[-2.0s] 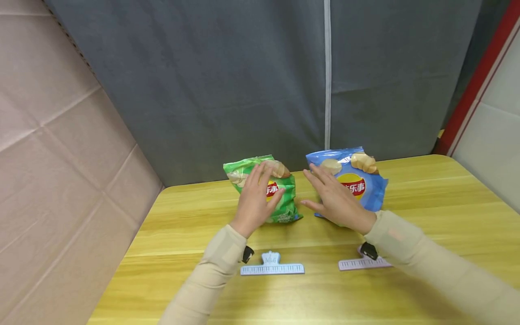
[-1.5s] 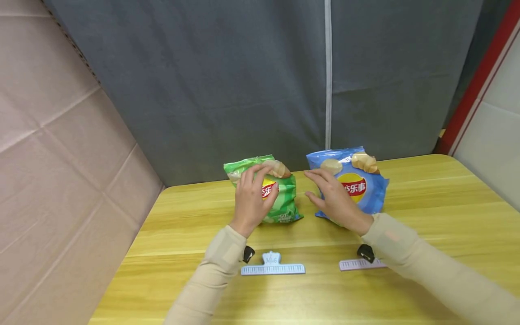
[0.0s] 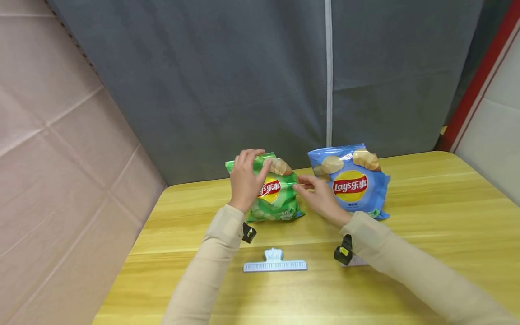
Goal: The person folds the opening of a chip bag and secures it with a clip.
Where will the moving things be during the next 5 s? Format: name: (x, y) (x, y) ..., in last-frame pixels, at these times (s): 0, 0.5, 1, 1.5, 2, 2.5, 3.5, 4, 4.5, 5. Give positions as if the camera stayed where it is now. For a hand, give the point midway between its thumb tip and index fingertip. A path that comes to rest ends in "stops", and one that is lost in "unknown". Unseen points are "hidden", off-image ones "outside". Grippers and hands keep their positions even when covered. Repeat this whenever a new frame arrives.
left hand: (267, 156) (263, 152) (266, 151) (271, 154) (271, 157) (272, 160) (270, 162) (270, 164) (265, 166) (266, 166)

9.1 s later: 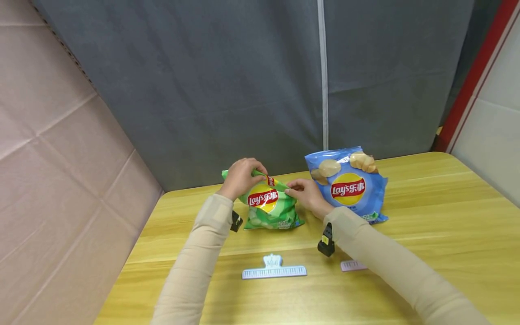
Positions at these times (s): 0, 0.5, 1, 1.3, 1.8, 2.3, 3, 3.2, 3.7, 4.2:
right hand: (286, 190) (286, 190) (286, 190) (287, 190) (288, 190) (290, 190) (291, 189) (292, 191) (293, 204) (286, 220)

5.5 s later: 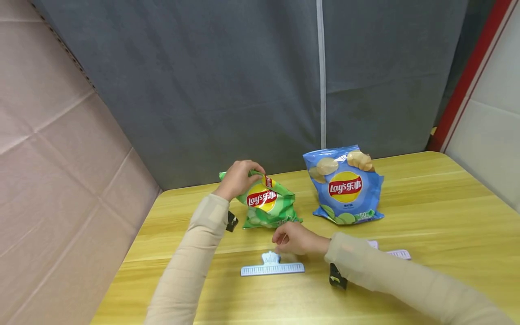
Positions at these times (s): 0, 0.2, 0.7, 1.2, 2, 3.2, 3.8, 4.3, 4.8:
right hand: (274, 250) (274, 254) (272, 260) (272, 264) (273, 266) (273, 266) (269, 269) (269, 267) (271, 255)

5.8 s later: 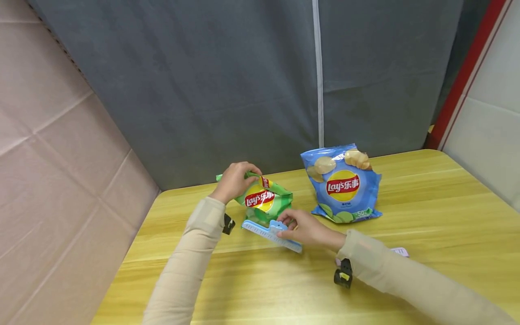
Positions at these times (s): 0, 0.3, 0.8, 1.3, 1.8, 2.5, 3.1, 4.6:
light blue bag clip: (274, 234) (276, 233) (279, 223) (284, 211) (284, 205) (287, 196) (289, 191) (283, 189)
right hand: (278, 232) (280, 230) (284, 219) (292, 210) (292, 205) (295, 199) (297, 192) (292, 190)

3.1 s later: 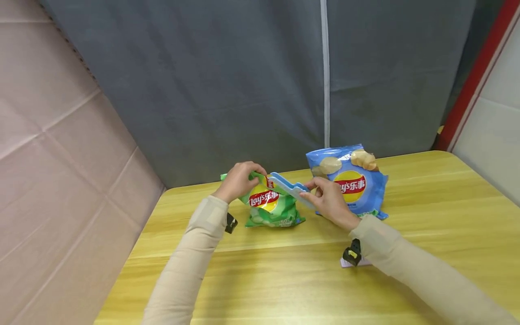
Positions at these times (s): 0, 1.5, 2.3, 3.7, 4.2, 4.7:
light blue bag clip: (293, 190) (288, 189) (281, 186) (273, 183) stops
right hand: (302, 192) (297, 190) (291, 187) (283, 184) stops

